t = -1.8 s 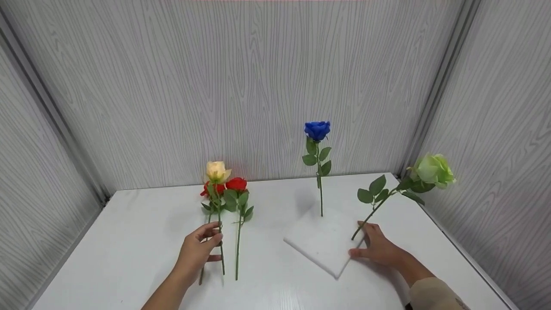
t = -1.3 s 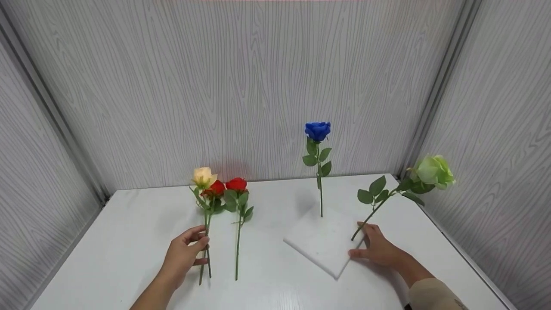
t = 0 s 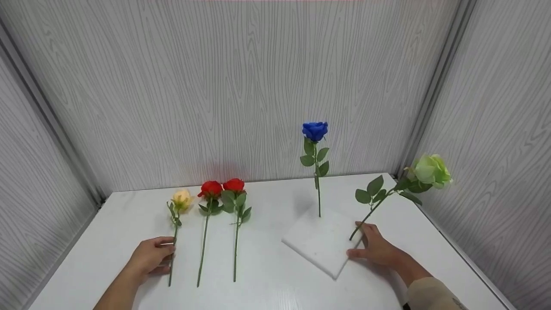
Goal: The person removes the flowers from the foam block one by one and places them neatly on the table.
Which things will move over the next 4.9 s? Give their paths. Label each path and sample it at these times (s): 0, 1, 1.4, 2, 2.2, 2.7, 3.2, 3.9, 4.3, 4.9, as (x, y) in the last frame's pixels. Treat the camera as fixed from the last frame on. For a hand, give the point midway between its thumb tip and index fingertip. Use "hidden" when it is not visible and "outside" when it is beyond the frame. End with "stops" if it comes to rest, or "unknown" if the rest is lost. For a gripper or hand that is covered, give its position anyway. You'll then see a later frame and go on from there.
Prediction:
left hand: (173, 239) (171, 241) (171, 239) (176, 225) (182, 219) (223, 213) (272, 214) (323, 227) (337, 232) (350, 227)

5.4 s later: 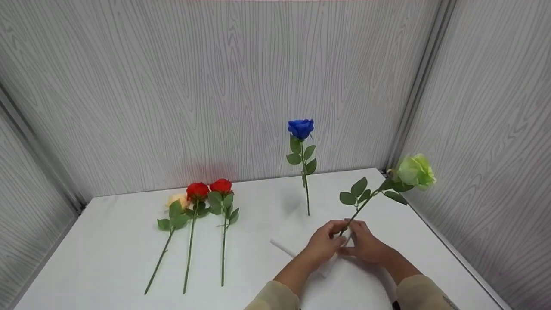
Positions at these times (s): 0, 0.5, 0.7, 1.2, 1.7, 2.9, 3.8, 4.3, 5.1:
light green rose: (378, 192) (367, 204) (367, 203) (360, 208) (356, 209) (347, 209) (318, 175) (316, 173) (280, 174)
left hand: (344, 226) (342, 227) (342, 227) (341, 228) (340, 228) (338, 227) (335, 222) (323, 226) (286, 227)

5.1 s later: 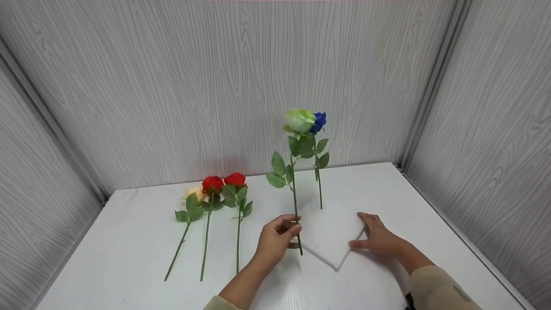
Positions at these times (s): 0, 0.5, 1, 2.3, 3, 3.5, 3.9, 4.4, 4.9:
light green rose: (293, 167) (275, 172) (266, 182) (264, 208) stops
left hand: (299, 219) (280, 220) (267, 224) (264, 233) (265, 238) (264, 238) (264, 238) (264, 234) (280, 216)

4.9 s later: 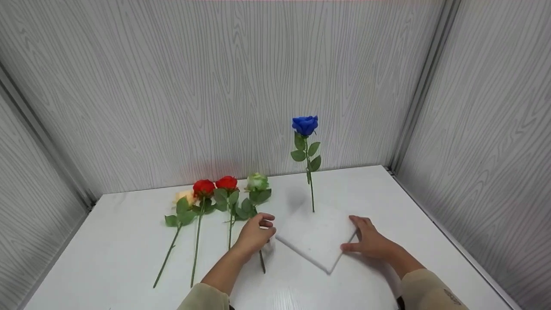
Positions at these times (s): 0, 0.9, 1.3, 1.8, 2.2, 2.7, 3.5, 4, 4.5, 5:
blue rose: (307, 158) (307, 158) (307, 158) (313, 165) (322, 178) (323, 200) (306, 198) (283, 177) (293, 165) (294, 168)
left hand: (272, 220) (307, 200) (312, 201) (312, 198) (315, 202) (313, 204) (312, 205) (309, 201) stops

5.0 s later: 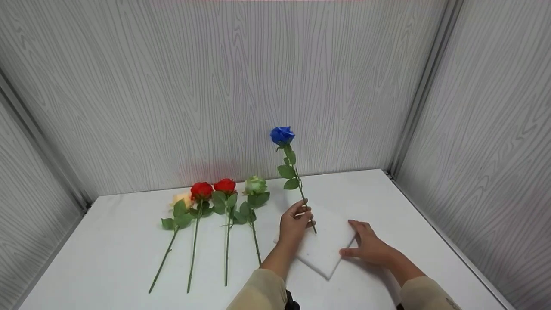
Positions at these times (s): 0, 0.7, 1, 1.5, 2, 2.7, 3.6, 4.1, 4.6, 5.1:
blue rose: (294, 171) (288, 169) (276, 168) (267, 172) (253, 178) (229, 189) (193, 197) (171, 207) (151, 219) (144, 232)
left hand: (306, 202) (296, 203) (286, 203) (274, 209) (257, 214) (230, 223) (190, 229) (167, 240) (145, 251) (134, 258)

